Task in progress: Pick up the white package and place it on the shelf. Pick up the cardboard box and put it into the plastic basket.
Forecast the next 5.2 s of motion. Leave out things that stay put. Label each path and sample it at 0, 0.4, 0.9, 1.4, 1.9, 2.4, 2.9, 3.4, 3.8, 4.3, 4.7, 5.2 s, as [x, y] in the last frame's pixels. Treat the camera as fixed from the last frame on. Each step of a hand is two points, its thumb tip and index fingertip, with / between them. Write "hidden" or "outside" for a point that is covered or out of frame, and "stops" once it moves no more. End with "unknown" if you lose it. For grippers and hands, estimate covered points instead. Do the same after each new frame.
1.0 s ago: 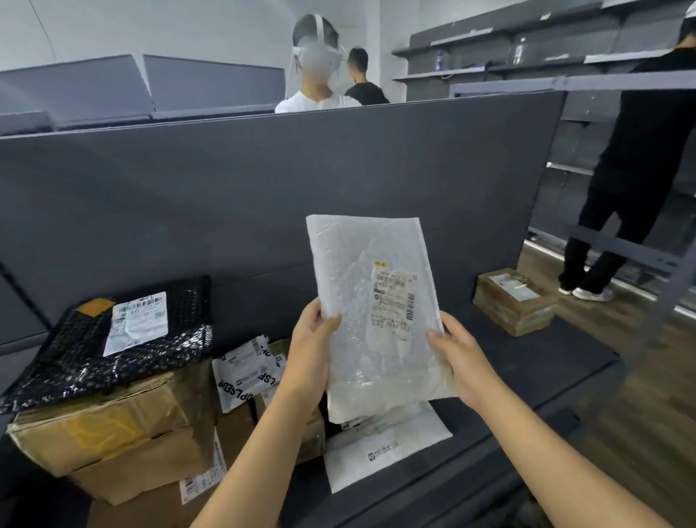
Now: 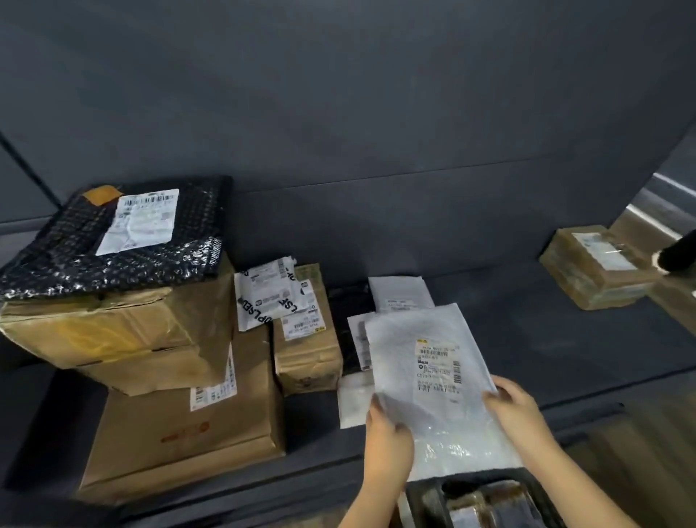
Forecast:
white bubble mailer package: [437, 390] [393, 352] [364, 357] [359, 304] stops
small taped cardboard box with white label: [598, 266] [598, 266] [598, 266] [598, 266] [595, 261] [587, 266] [564, 334] outside outside [508, 402] [324, 316] [389, 369]
left hand: [395, 432]/[382, 391] [385, 360]/[354, 338] [429, 344]/[402, 326] [565, 264]/[562, 235] [582, 277]/[601, 257] [585, 285]/[594, 266] [537, 307]/[537, 309] [648, 377]/[661, 374] [618, 426]/[641, 401] [459, 331]/[493, 346] [213, 286]/[264, 291] [297, 375]/[307, 353]
right hand: [485, 395]/[477, 380] [433, 331]/[430, 317] [438, 328]/[435, 315] [611, 286]/[646, 285] [603, 266]/[623, 290] [594, 279]/[614, 287] [579, 353]/[598, 354] outside outside [660, 409]/[546, 410] [393, 314]/[376, 311] [418, 487]/[513, 384]

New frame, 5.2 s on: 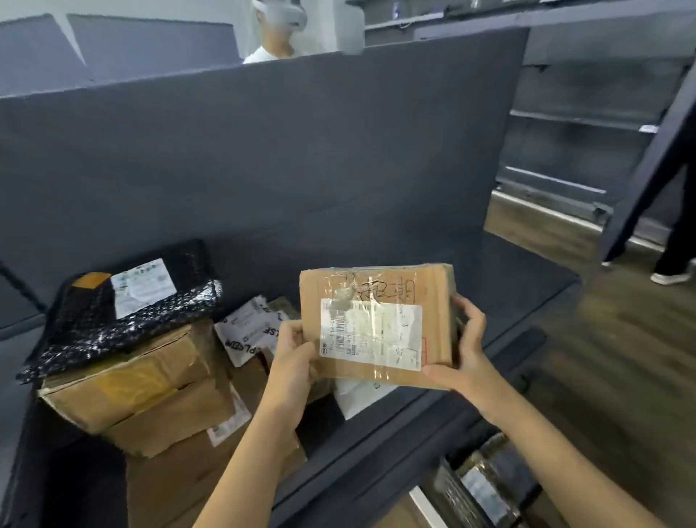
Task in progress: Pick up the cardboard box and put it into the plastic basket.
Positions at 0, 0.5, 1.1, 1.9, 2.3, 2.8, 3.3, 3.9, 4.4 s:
small taped cardboard box with white label: [377, 326] [648, 527] outside outside outside outside [544, 506] [539, 458] [540, 458]
left hand: [317, 351]/[321, 332] [569, 487]/[567, 464] outside outside/[549, 522] outside/[554, 523] outside/[544, 513] [501, 481]/[502, 471] [512, 440]/[510, 427] [507, 442]/[505, 424]
right hand: [416, 370]/[447, 297] outside outside outside outside outside [561, 527]/outside [553, 482]/[557, 479] [560, 490]/[574, 476]

